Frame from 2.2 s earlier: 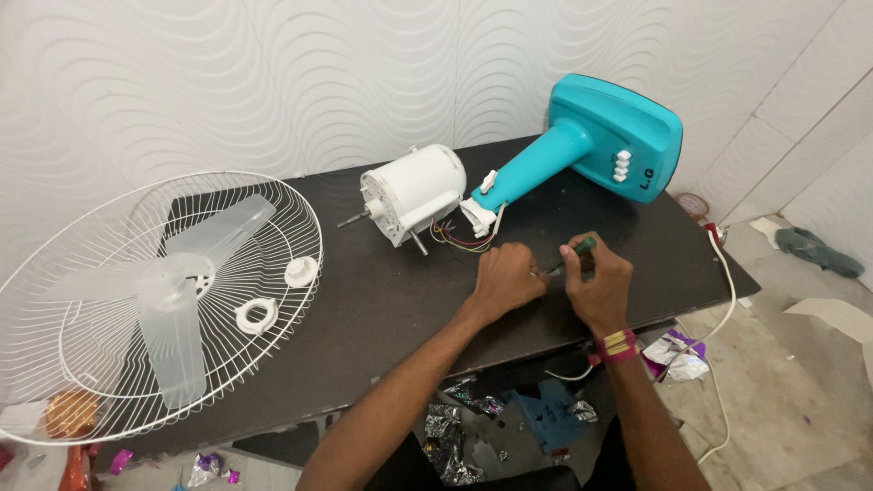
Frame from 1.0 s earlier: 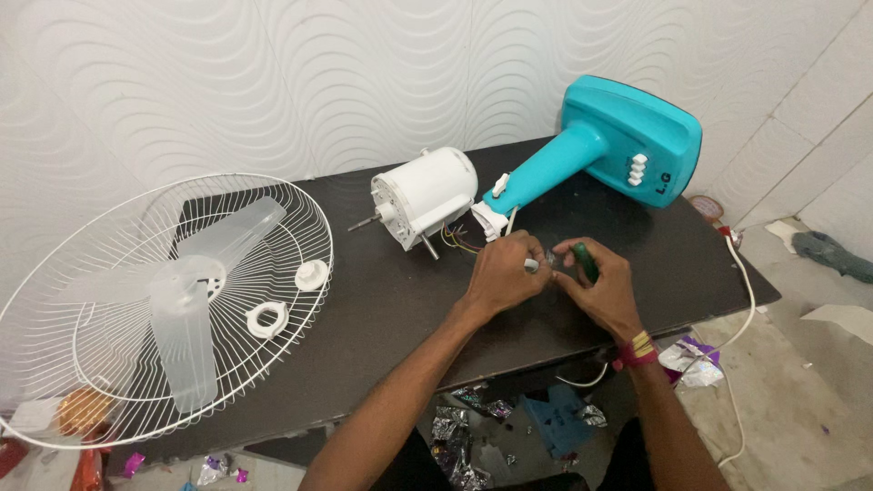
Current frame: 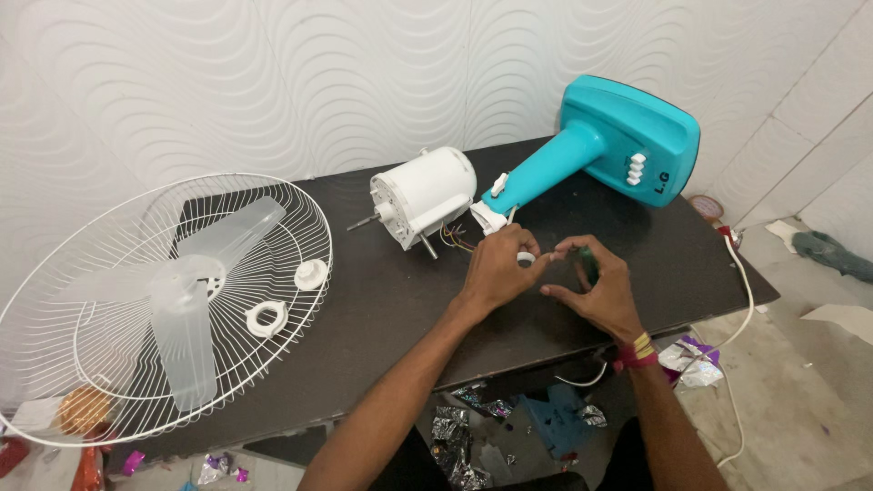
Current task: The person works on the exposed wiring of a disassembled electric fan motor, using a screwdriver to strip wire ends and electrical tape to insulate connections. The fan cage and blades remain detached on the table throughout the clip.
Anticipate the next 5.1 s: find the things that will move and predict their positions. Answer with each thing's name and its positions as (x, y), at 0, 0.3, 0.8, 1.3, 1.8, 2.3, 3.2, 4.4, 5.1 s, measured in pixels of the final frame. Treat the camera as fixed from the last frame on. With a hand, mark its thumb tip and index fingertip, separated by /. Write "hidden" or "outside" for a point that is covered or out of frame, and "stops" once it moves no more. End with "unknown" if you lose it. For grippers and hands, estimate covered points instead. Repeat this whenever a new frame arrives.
green-handled screwdriver: (588, 265) (602, 263) (600, 264) (589, 260) (585, 260) (587, 259) (568, 268) (565, 253) (577, 241)
small tape roll with green and yellow core: (527, 258) (527, 257) (532, 261) (533, 265) (524, 261) (525, 263) (510, 265) (511, 259) (520, 253)
right hand: (543, 289)/(562, 249) (559, 254)/(569, 240) (568, 256)/(569, 254) (558, 261)/(563, 249) (562, 263)/(559, 256) (564, 265)/(565, 268) (548, 272)/(554, 270) (546, 281)/(555, 267) (546, 254)/(550, 244)

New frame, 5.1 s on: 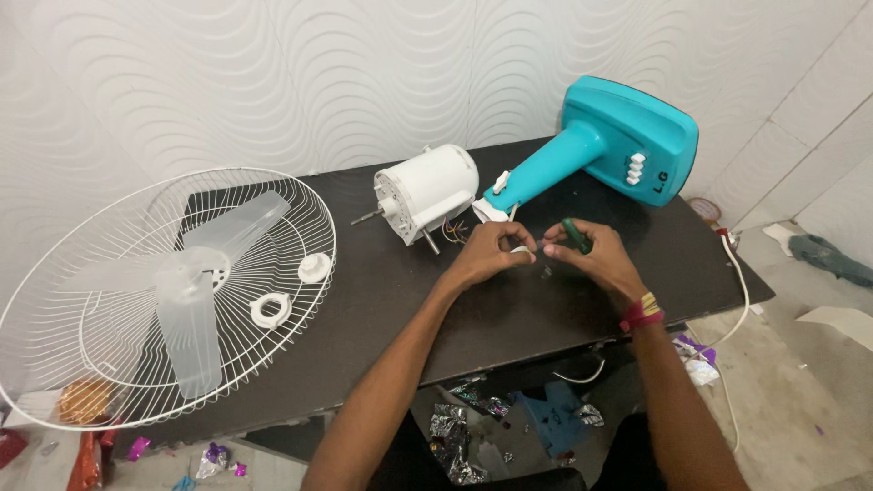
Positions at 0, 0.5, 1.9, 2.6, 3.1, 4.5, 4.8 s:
green-handled screwdriver: (577, 239) (566, 242) (559, 233) (557, 240) (552, 241) (551, 257) (566, 251)
small tape roll with green and yellow core: (521, 251) (512, 248) hidden hidden hidden (510, 270) (503, 268)
left hand: (530, 261)/(529, 250) (528, 254)/(525, 246) (520, 263)/(502, 273) (520, 264)/(498, 265) (517, 265)/(497, 266) (526, 259)/(521, 267) (520, 256)/(488, 276)
right hand: (546, 252)/(551, 242) (541, 244)/(540, 242) (534, 266)/(556, 242) (562, 226)/(555, 232) (542, 239)/(542, 240) (530, 262)/(529, 265) (542, 257)/(545, 265)

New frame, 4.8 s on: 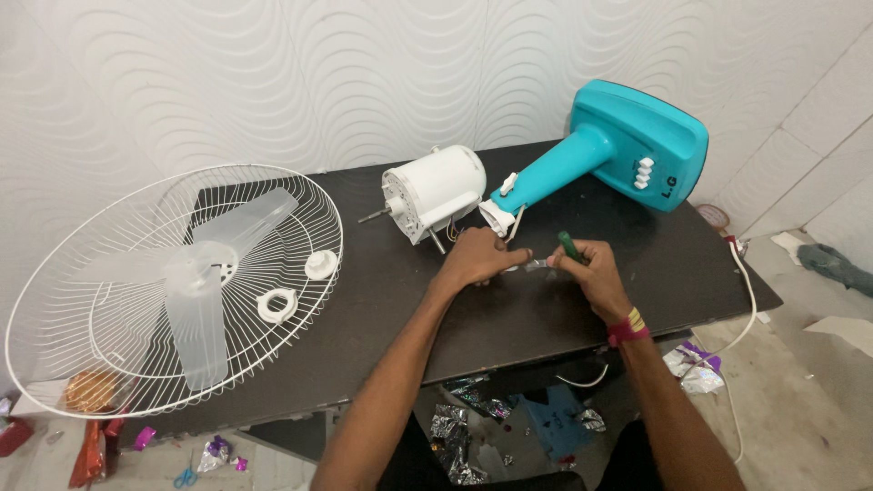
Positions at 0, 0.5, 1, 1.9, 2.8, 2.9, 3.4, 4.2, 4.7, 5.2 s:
green-handled screwdriver: (574, 252) (548, 262) (591, 227) (561, 255) (556, 253) (555, 266) (559, 265) (547, 270) (552, 270) (559, 262)
small tape roll with green and yellow core: (510, 267) hidden hidden (495, 272) (512, 279) (516, 285) (506, 275) (512, 280) stops
left hand: (528, 256)/(495, 275) (513, 285)/(481, 273) (512, 283)/(476, 280) (510, 261)/(499, 273) (505, 263)/(510, 267) (506, 267)/(509, 269) (496, 270)/(515, 259) (515, 275)/(520, 268) (521, 296)/(520, 274) (522, 283)/(525, 265)
right hand: (549, 258)/(553, 266) (531, 283)/(550, 286) (586, 224)/(578, 243) (556, 244)/(547, 257) (553, 261)/(538, 258) (532, 267)/(533, 263) (534, 268)/(534, 252) (518, 288)/(524, 268) (524, 278)/(529, 271) (537, 259)/(536, 268)

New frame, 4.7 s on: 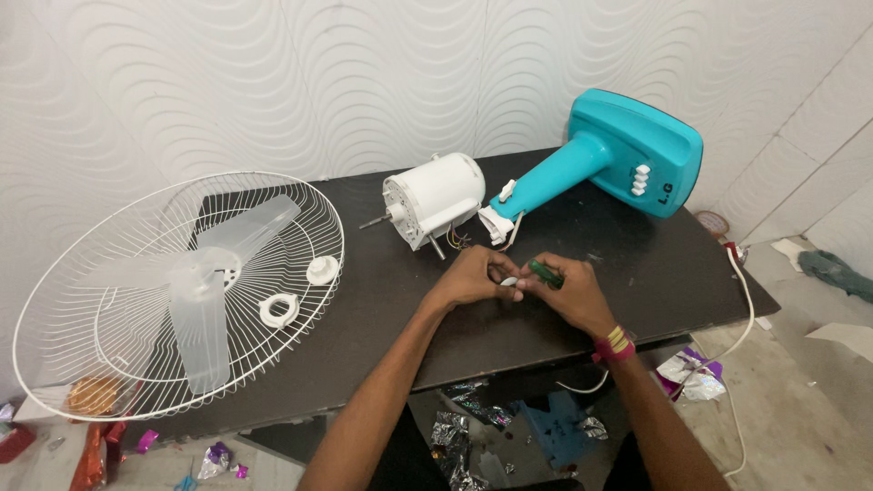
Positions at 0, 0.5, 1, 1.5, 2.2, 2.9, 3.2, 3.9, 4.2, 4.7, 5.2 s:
green-handled screwdriver: (548, 276) (555, 267) (552, 271) (548, 274) (544, 275) (545, 272) (546, 273) (552, 265) (543, 268) (539, 269) (571, 254)
small tape roll with green and yellow core: (509, 282) (512, 279) (507, 287) (504, 282) (504, 281) (499, 277) (499, 275) (497, 278) (496, 278) (490, 271) (504, 267)
left hand: (518, 301)/(517, 280) (519, 289)/(522, 270) (512, 284)/(510, 281) (516, 290)/(509, 285) (517, 291)/(514, 286) (509, 289)/(513, 282) (505, 284)/(505, 271) (504, 290)/(501, 280) (503, 293)/(499, 280) (501, 283)/(497, 274) (506, 263)/(512, 269)
right hand: (521, 284)/(526, 276) (534, 264)/(533, 273) (530, 275)/(533, 278) (522, 290)/(534, 282) (525, 295)/(533, 280) (519, 301)/(536, 285) (520, 303)/(537, 285) (541, 261)/(537, 264) (530, 268)/(530, 267) (521, 270)/(524, 268) (561, 251)/(547, 259)

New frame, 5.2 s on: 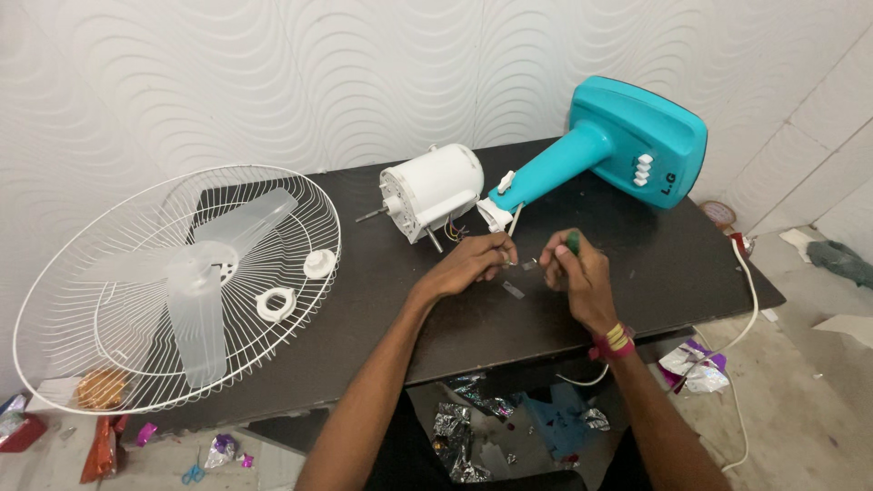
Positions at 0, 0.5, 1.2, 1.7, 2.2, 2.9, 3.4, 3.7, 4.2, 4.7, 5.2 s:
green-handled screwdriver: (572, 247) (562, 259) (557, 262) (547, 263) (599, 243) (563, 249) (569, 247) (567, 247) (567, 248) (563, 251) (552, 255)
left hand: (505, 256)/(511, 262) (522, 269)/(526, 261) (515, 273)/(487, 266) (509, 276)/(504, 266) (507, 273)/(495, 271) (509, 265)/(498, 265) (521, 283)/(490, 272) (526, 288)/(489, 271) (516, 281)/(488, 273) (510, 260)/(492, 272) (505, 258)/(489, 275)
right hand: (561, 244)/(547, 252) (529, 262)/(537, 257) (541, 266)/(548, 271) (530, 278)/(548, 283) (604, 233)/(597, 246) (572, 236)/(563, 238) (568, 239)/(569, 241) (567, 239)/(567, 241) (565, 240)/(566, 242) (563, 241)/(562, 244) (540, 250)/(543, 254)

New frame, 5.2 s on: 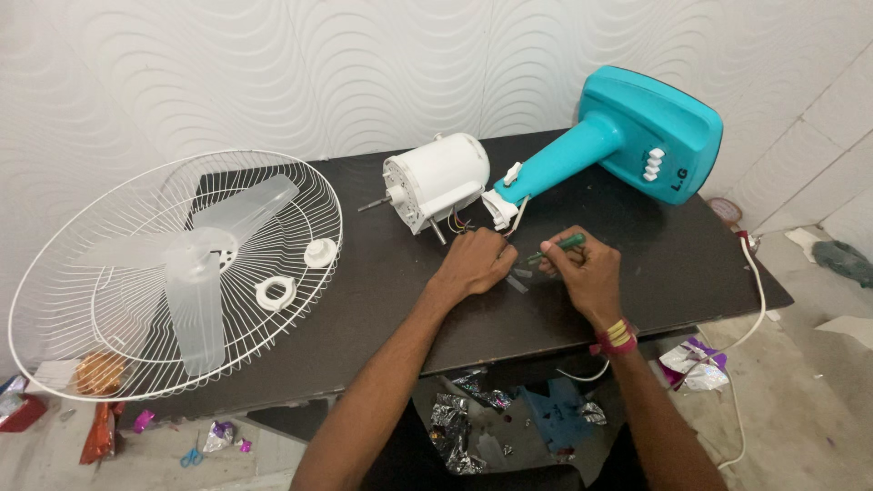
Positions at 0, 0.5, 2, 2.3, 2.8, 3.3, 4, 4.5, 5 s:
green-handled screwdriver: (557, 248) (558, 247) (570, 240) (592, 239) (581, 250) (615, 247) (633, 234) (647, 245) (647, 245)
small tape roll with green and yellow core: hidden hidden (506, 246) (516, 239) (531, 238) (600, 247) (600, 255) (600, 255) hidden
left hand: (509, 250)/(492, 268) (511, 247)/(492, 265) (515, 241)/(511, 247) (522, 246)/(523, 203) (521, 245)/(536, 199) (513, 239)/(524, 213) (470, 229)/(475, 214) (465, 233)/(466, 197) (469, 234)/(460, 216)
right hand: (545, 243)/(548, 248) (545, 242)/(547, 246) (574, 228)/(573, 231) (583, 228)/(572, 233) (547, 245)/(552, 238) (602, 255)/(608, 242) (635, 240)/(634, 216) (565, 270)/(571, 254) (556, 254)/(558, 260)

